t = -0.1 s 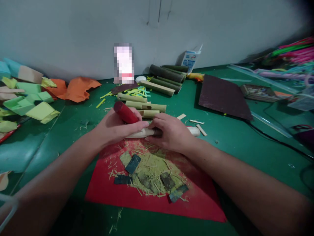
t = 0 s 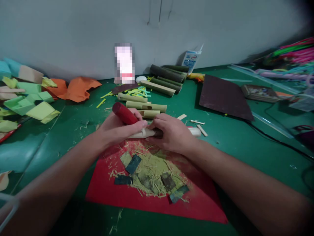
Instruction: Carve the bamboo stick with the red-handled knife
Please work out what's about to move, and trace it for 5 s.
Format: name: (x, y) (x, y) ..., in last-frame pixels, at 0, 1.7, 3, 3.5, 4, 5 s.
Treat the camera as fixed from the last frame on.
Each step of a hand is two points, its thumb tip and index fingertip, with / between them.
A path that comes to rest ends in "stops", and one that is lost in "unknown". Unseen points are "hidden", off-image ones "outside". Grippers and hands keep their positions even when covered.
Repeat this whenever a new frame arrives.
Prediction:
red-handled carving knife: (128, 116) hidden (127, 114) (127, 113) (122, 110) (126, 110)

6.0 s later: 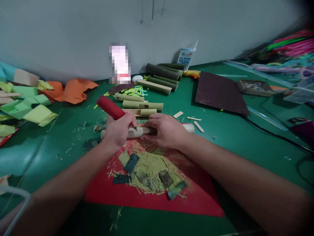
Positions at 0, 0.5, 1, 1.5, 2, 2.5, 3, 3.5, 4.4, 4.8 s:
red-handled carving knife: (115, 111) (114, 118) (124, 134) (119, 144) (127, 141) (131, 137) (132, 139) (125, 140) (131, 138) (124, 142)
pale bamboo stick with dark band: (148, 131) (151, 135) (152, 136) (152, 136) (154, 135) stops
left hand: (133, 118)/(132, 125) (138, 123)/(138, 117) (143, 139)/(146, 134) (140, 142)/(142, 143) (147, 145)/(150, 138) (149, 143)/(152, 135) (150, 143)/(154, 137) (144, 141)/(148, 138) (149, 139)/(154, 137) (143, 140)/(147, 139)
right hand: (143, 137)/(146, 132) (148, 141)/(145, 131) (148, 142)/(147, 135) (147, 143)/(147, 135) (148, 142)/(149, 135) (152, 141)/(153, 133) stops

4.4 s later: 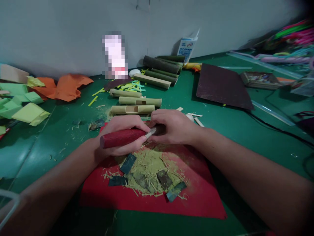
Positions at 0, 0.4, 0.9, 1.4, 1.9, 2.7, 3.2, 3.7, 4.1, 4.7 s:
red-handled carving knife: (126, 137) (119, 142) (125, 138) (125, 137) (121, 136) (124, 136) (126, 139) (112, 140) (124, 138) (124, 137)
left hand: (146, 138)/(151, 136) (139, 140)/(144, 139) (145, 140)/(151, 135) (145, 140)/(151, 135) (142, 137)/(145, 135) (147, 138)/(151, 135) (147, 136)/(149, 137) (139, 137)/(143, 136) (145, 139)/(149, 135) (144, 139)/(150, 136)

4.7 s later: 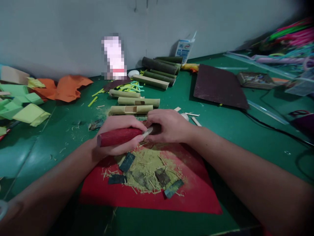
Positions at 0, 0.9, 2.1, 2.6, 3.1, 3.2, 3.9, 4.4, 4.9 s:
red-handled carving knife: (123, 136) (121, 138) (121, 140) (122, 142) (119, 142) (120, 141) (118, 140) (115, 140) (123, 138)

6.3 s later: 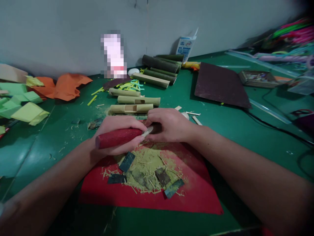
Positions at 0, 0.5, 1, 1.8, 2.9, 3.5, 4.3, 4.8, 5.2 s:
red-handled carving knife: (122, 137) (122, 137) (122, 138) (111, 140) (124, 148) (130, 164) (121, 136) (116, 138) (116, 142)
left hand: (143, 138)/(148, 134) (142, 137)/(147, 135) (143, 137)/(149, 135) (136, 136)/(140, 134) (144, 140)/(147, 139) (146, 145)/(150, 146) (144, 137)/(147, 132) (142, 136)/(144, 136) (138, 139)/(142, 138)

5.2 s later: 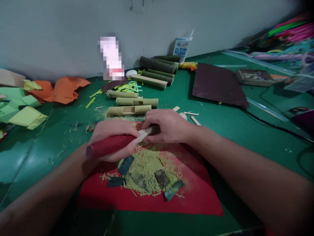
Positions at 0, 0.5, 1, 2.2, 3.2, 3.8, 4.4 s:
red-handled carving knife: (114, 145) (112, 138) (112, 139) (107, 136) (114, 144) (120, 138) (116, 142)
left hand: (136, 141)/(140, 139) (135, 139)/(139, 137) (135, 139)/(136, 140) (133, 136)/(133, 140) (138, 139)/(139, 141) (142, 139)/(145, 136) (142, 137)/(143, 137)

